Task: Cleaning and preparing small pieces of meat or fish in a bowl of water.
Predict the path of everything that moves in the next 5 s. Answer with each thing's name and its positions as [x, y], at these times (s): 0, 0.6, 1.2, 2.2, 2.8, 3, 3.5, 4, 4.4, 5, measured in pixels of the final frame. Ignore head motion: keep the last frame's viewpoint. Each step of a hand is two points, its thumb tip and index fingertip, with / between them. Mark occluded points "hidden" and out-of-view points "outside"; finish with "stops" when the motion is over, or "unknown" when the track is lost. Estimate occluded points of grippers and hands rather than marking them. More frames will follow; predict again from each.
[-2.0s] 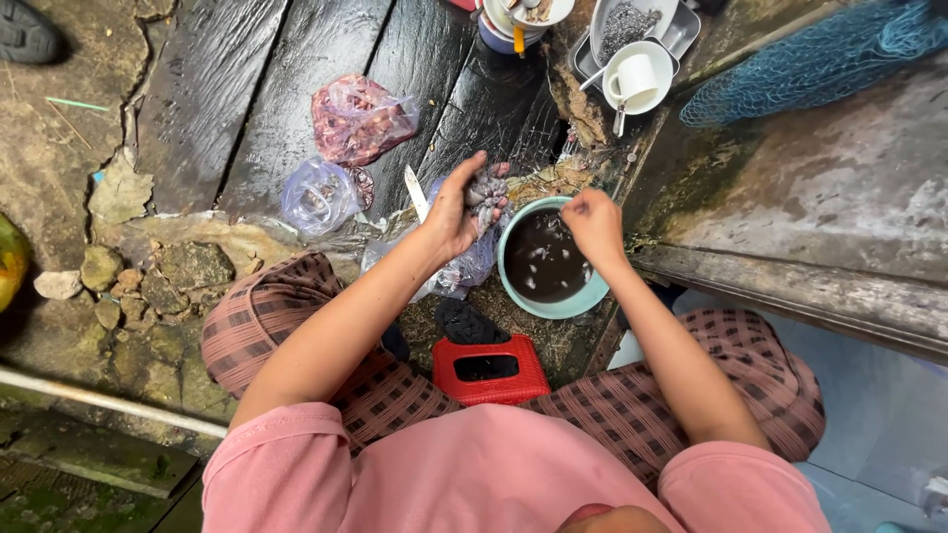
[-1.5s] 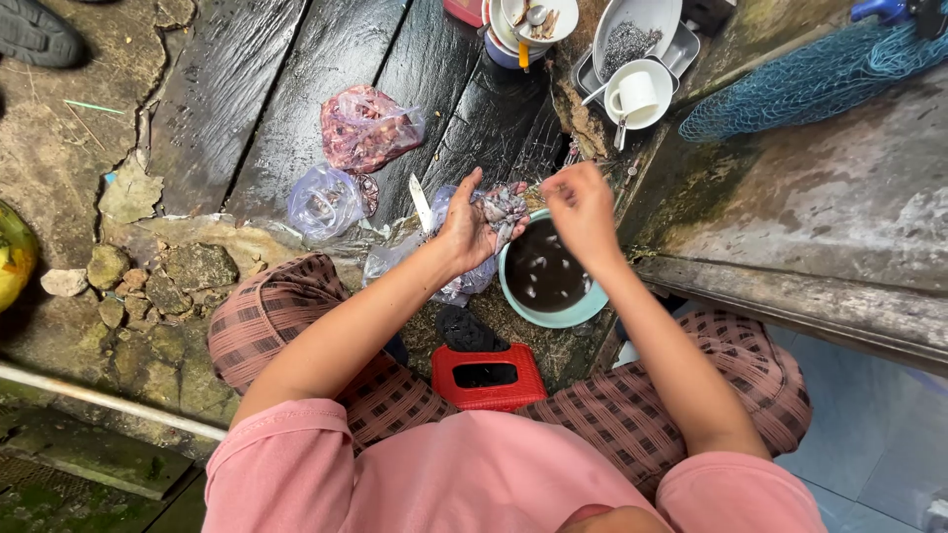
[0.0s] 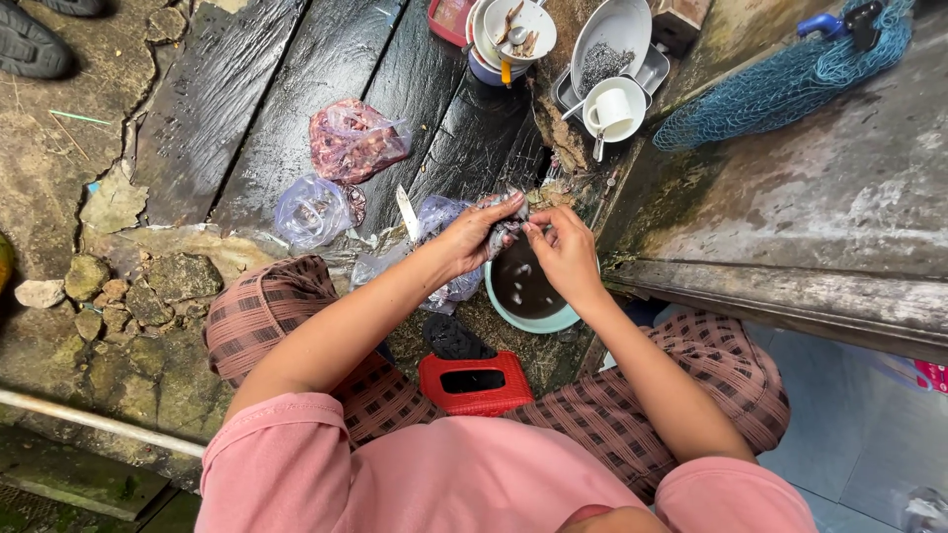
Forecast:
left hand: [515, 196]/[519, 206] [516, 200]/[521, 208] [507, 193]/[513, 207] [491, 194]/[507, 204] [481, 185]/[519, 203] [477, 182]/[517, 199] [485, 185]/[512, 199] [517, 211]/[525, 217] [531, 225]/[532, 230] [529, 217]/[531, 224]
right hand: [526, 232]/[533, 225] [537, 233]/[542, 226] [578, 207]/[576, 208] [543, 251]/[543, 255] [573, 189]/[572, 179] [561, 178]/[563, 167] [513, 236]/[509, 225] [552, 210]/[547, 215] [546, 217]/[547, 223] [540, 243]/[546, 236]

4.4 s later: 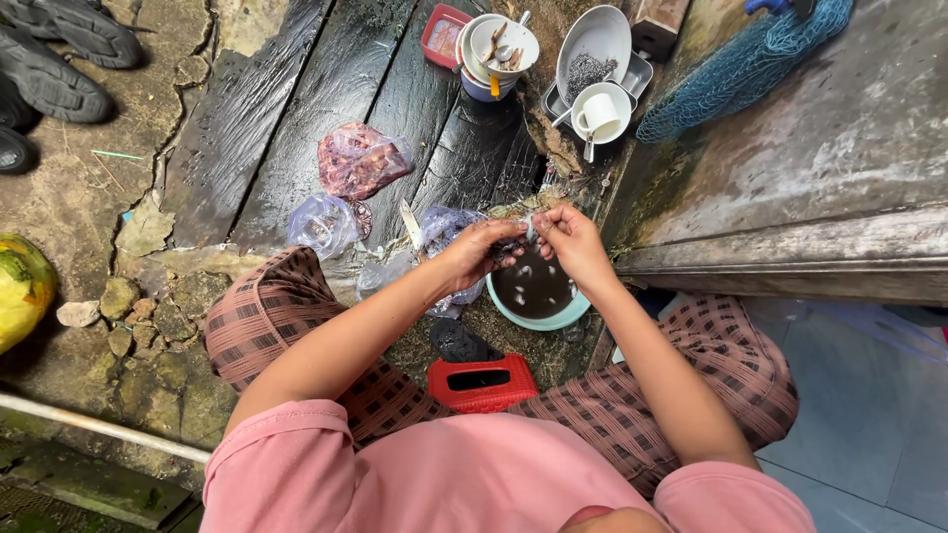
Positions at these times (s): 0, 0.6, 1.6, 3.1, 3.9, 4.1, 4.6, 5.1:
handful of small grey squid pieces: [510, 241] [511, 236] [501, 232] [485, 229] [501, 234] [497, 235] [501, 232] [505, 233]
left hand: [523, 227]/[525, 232] [520, 220]/[523, 226] [507, 213]/[513, 221] [474, 200]/[506, 210] [493, 206]/[510, 217] [496, 207]/[512, 217] [509, 213]/[514, 215] [517, 218]/[520, 218]
right hand: [537, 219]/[539, 226] [532, 243]/[537, 236] [546, 222]/[544, 224] [530, 170]/[527, 154] [515, 234]/[520, 226] [534, 214]/[535, 210] [536, 221]/[536, 218] [536, 232]/[540, 223]

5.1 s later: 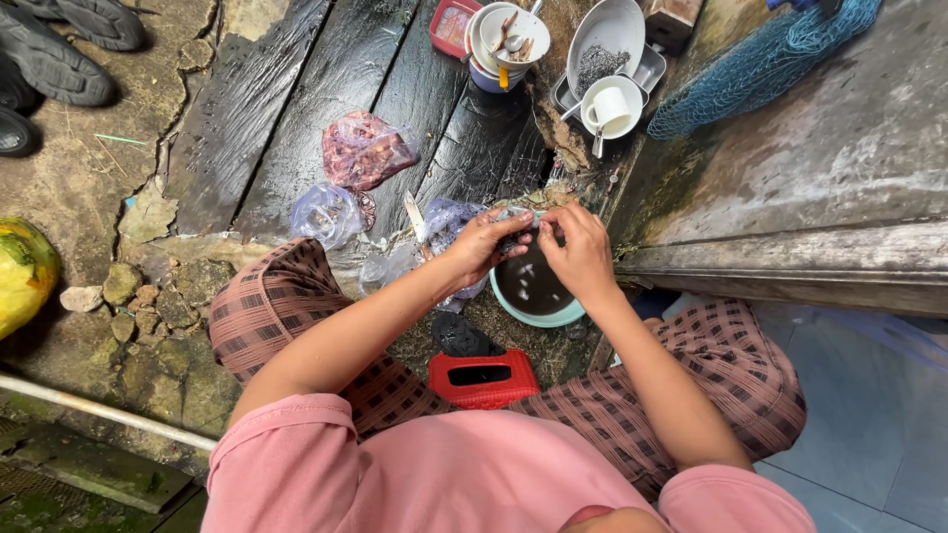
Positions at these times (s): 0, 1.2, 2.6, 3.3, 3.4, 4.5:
handful of small grey squid pieces: [512, 231] [504, 235] [489, 235] [492, 240] [493, 238] [505, 233]
left hand: [525, 216]/[528, 216] [506, 203]/[521, 213] [481, 221]/[503, 207] [486, 217]/[508, 216] [486, 215]/[507, 219] [528, 238]/[525, 230]
right hand: [544, 230]/[548, 222] [540, 229]/[538, 230] [537, 168]/[536, 162] [511, 229]/[506, 217] [514, 226]/[512, 216] [542, 230]/[531, 219]

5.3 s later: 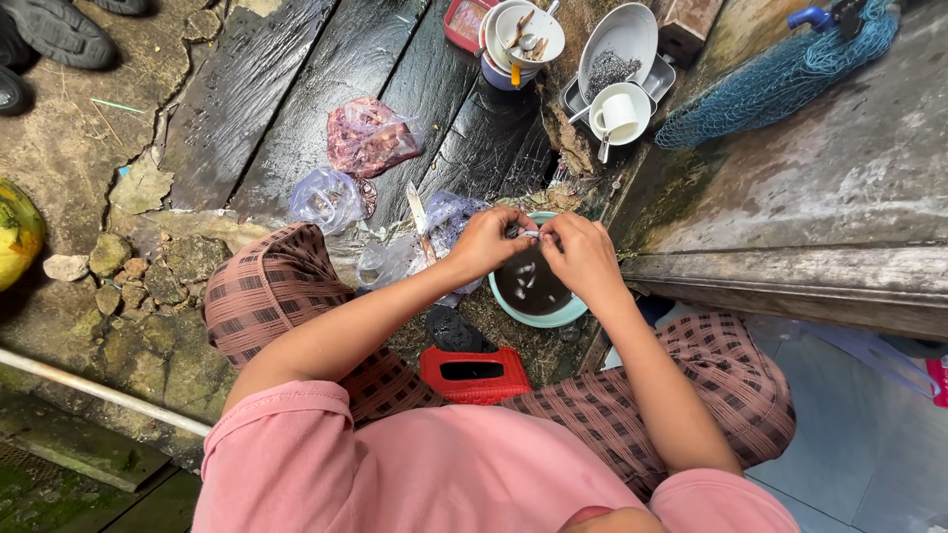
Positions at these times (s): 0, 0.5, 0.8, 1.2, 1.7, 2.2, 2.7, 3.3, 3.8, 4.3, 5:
handful of small grey squid pieces: [517, 232] [520, 236] [517, 235] [519, 241] [495, 232] [501, 232] [499, 226] [504, 246] [509, 239] [511, 237] [502, 230]
left hand: [528, 244]/[527, 228] [525, 249]/[526, 235] [528, 247]/[527, 236] [521, 236]/[532, 228] [496, 218]/[515, 211] [507, 231]/[515, 206] [494, 216]/[509, 200] [518, 233]/[524, 231] [523, 221]/[520, 227] [527, 219]/[522, 229] [515, 200]/[516, 213]
right hand: [545, 239]/[551, 235] [556, 237]/[561, 234] [582, 217]/[581, 213] [541, 240]/[540, 236] [549, 263]/[548, 265] [553, 199]/[556, 196] [523, 193]/[516, 181] [535, 225]/[534, 212] [540, 228]/[544, 220] [544, 232]/[548, 224] [574, 212]/[574, 212]

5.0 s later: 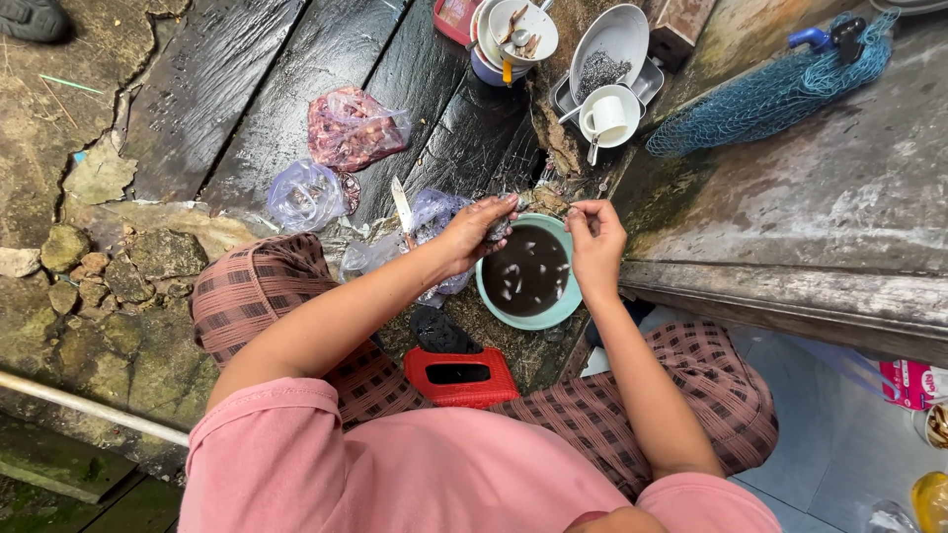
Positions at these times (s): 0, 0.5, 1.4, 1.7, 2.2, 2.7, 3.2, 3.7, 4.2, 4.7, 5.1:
handful of small grey squid pieces: [499, 227] [495, 232] [495, 237] [489, 234] [491, 235] [489, 234] [494, 236] [505, 241] [505, 239] [494, 249] [501, 239]
left hand: [513, 197]/[513, 210] [493, 214]/[511, 206] [497, 220]/[508, 216] [485, 224]/[503, 215] [493, 231]/[510, 214] [499, 216]/[506, 211] [504, 217]/[510, 219] [515, 224]/[523, 227] [507, 214]/[522, 225] [499, 233]/[518, 230] [497, 240]/[517, 215]
right hand: [572, 210]/[572, 210] [545, 229]/[543, 230] [534, 190]/[528, 170] [526, 190]/[517, 178] [522, 185]/[516, 179] [516, 190]/[514, 182] [523, 219]/[522, 211] [536, 229]/[538, 220] [533, 224]/[532, 220] [540, 232]/[541, 230] [543, 247]/[544, 247]

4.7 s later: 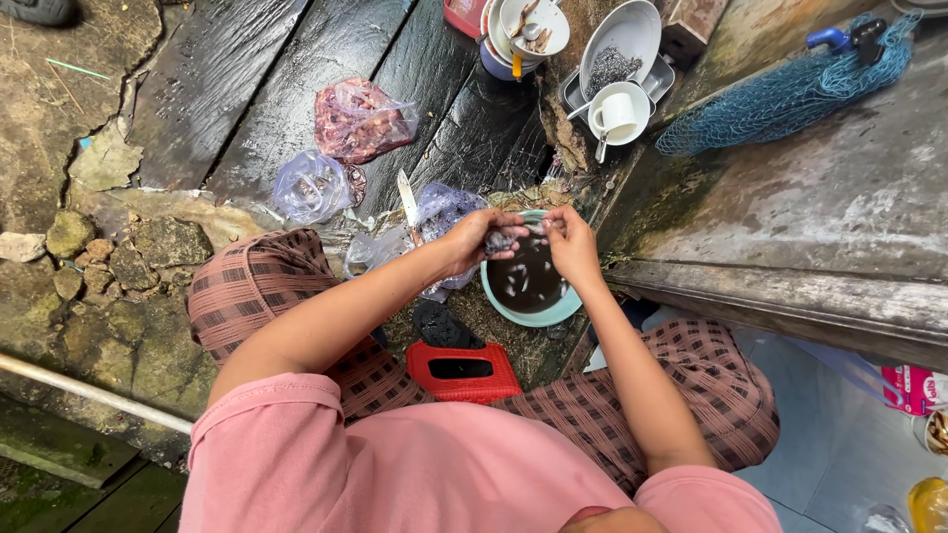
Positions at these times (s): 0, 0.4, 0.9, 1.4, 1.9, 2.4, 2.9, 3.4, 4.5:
left hand: [504, 223]/[524, 221] [502, 231]/[523, 206] [508, 214]/[525, 209] [516, 219]/[528, 223] [513, 217]/[525, 219] [508, 216]/[520, 220] [492, 208]/[506, 217] [492, 213]/[509, 216] [495, 228]/[493, 204]
right hand: [546, 224]/[547, 222] [548, 238]/[549, 238] [536, 180]/[536, 177] [522, 210]/[519, 201] [522, 216]/[526, 207] [562, 197]/[567, 189] [534, 191]/[529, 180] [522, 176]/[527, 176] [542, 241]/[541, 241]

